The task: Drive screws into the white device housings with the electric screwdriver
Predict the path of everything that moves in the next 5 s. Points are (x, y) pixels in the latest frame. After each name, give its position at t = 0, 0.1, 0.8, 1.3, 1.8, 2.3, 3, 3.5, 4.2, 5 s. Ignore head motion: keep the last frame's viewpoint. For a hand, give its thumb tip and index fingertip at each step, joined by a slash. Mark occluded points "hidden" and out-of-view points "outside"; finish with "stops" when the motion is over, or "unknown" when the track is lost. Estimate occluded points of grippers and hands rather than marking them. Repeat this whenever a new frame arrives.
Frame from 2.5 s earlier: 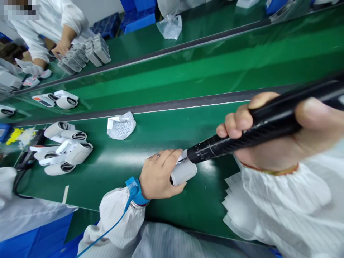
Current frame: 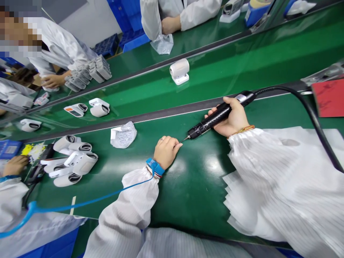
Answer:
white wrist monitor with grey cuff: (76, 110) (76, 110) (76, 110) (76, 110) (76, 110) (76, 110) (76, 110) (76, 110) (76, 110) (142, 99)
left hand: (182, 143)/(177, 146) (181, 143)/(177, 146) (183, 143)/(179, 145) (183, 142)/(180, 143) (184, 141)/(180, 142) (190, 147)/(183, 129) (188, 148)/(183, 134) unknown

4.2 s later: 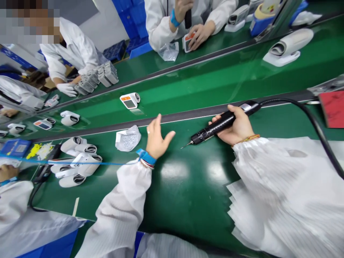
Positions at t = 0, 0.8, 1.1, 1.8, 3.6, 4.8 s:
black electric screwdriver: (223, 123) (221, 123) (221, 124) (219, 124) (276, 117) (216, 140)
white wrist monitor with grey cuff: (130, 101) (147, 104) (171, 95) (188, 89) (185, 164) (188, 167)
left hand: (175, 132)/(162, 115) (147, 102)/(137, 107) (156, 113)/(145, 104) (191, 90)/(182, 67) (191, 174)/(182, 150) (194, 174)/(186, 151)

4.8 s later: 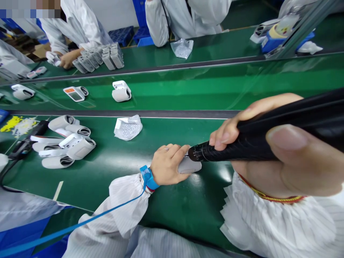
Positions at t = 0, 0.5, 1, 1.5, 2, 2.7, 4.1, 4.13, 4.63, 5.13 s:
black electric screwdriver: hidden (264, 124) (264, 120) (258, 120) (258, 119) (259, 120) (260, 122) (260, 122) (263, 120) (275, 120)

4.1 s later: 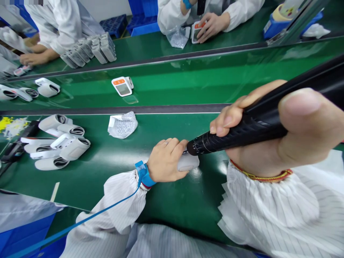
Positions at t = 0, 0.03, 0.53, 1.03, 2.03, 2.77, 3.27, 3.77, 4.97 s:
black electric screwdriver: (266, 115) (266, 115) (269, 113) (285, 112) (216, 113) (217, 113) (217, 114) (217, 116) (208, 119)
white wrist monitor with grey cuff: (188, 161) (188, 161) (188, 162) (191, 165) (221, 53) stops
white wrist monitor with grey cuff: (123, 86) (123, 86) (123, 86) (123, 86) hidden (164, 131) stops

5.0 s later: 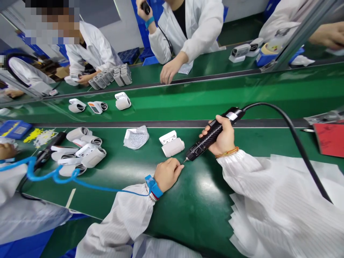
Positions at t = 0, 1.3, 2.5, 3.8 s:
black electric screwdriver: (213, 133) (309, 124) (289, 124) (219, 133)
white wrist monitor with grey cuff: (171, 144) (202, 166) (206, 167) (174, 138)
left hand: (182, 165)/(178, 168) (203, 175)/(197, 151) (206, 175)/(200, 152) (179, 149)/(167, 127)
right hand: (217, 116)/(212, 122) (285, 117)/(279, 121) (259, 122)/(255, 139) (222, 117)/(220, 123)

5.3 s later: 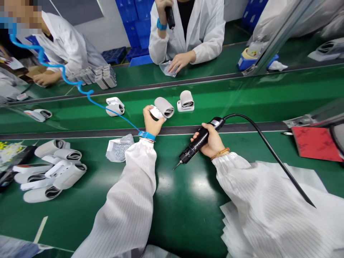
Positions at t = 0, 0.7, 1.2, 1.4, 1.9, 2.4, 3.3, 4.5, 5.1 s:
black electric screwdriver: (200, 140) (202, 140) (202, 140) (202, 140) (209, 140) (210, 142) (219, 143) outside (335, 136)
white wrist monitor with grey cuff: hidden (173, 144) (173, 144) (173, 144) (173, 144) (173, 144) (173, 144) (184, 153) (196, 172)

